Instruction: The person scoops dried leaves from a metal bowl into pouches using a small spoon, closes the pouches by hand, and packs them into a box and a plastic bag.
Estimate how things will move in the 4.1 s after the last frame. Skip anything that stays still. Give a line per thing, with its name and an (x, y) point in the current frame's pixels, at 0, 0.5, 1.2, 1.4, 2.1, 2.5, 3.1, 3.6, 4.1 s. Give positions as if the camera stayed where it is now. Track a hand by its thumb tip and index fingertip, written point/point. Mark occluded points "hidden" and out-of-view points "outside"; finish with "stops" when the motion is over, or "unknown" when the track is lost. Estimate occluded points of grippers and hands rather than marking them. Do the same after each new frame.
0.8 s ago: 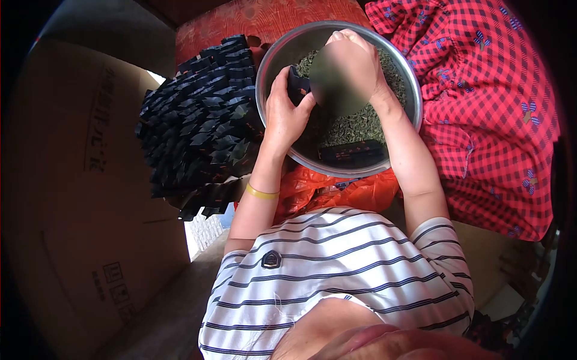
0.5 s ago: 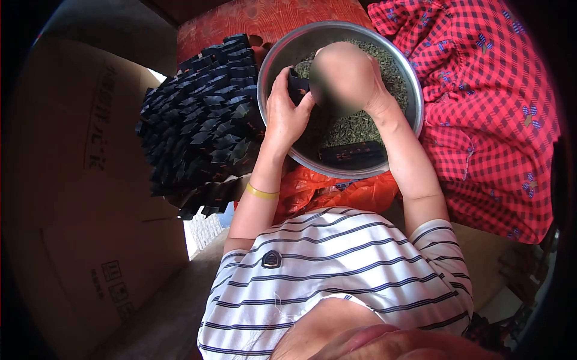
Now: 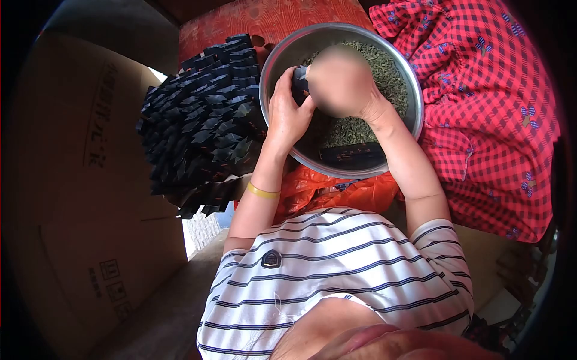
black foil pouch: (300, 82) (298, 79) (300, 78) (303, 78) (304, 81) (294, 79) (294, 100) (294, 121) (216, 188)
small clear plastic spoon: hidden (313, 55) hidden hidden (314, 74) (328, 76) stops
left hand: (319, 95)/(295, 69) (314, 91)/(289, 67) (310, 89)/(286, 64) (315, 91)/(290, 63) (316, 94)/(294, 65) (309, 87)/(283, 66) (302, 89)/(295, 85) (273, 209)/(274, 191) (217, 200)/(219, 194)
right hand: (310, 75)/(316, 71) (334, 49)/(334, 46) (337, 41)/(335, 48) (355, 33)/(344, 39) (316, 66)/(321, 66) (335, 76)/(332, 60) (311, 86)/(306, 73) (307, 111)/(302, 97) (218, 180)/(212, 175)

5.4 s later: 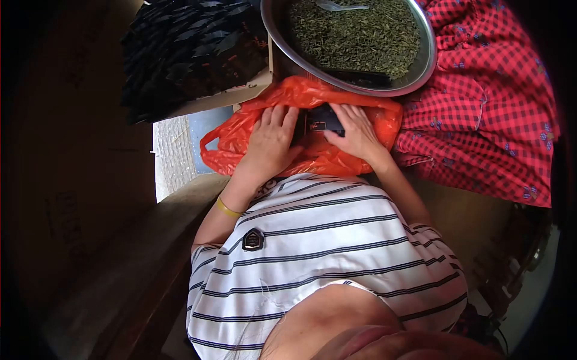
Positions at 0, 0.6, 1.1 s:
red plastic bag: (307, 130) (303, 137) (314, 147)
stack of flat black pouches: (317, 121) (299, 126) (319, 156)
left hand: (295, 145)/(296, 111) (283, 145)/(277, 117) (291, 161)/(299, 146)
right hand: (331, 132)/(331, 101) (320, 117)/(308, 98) (336, 163)/(334, 151)

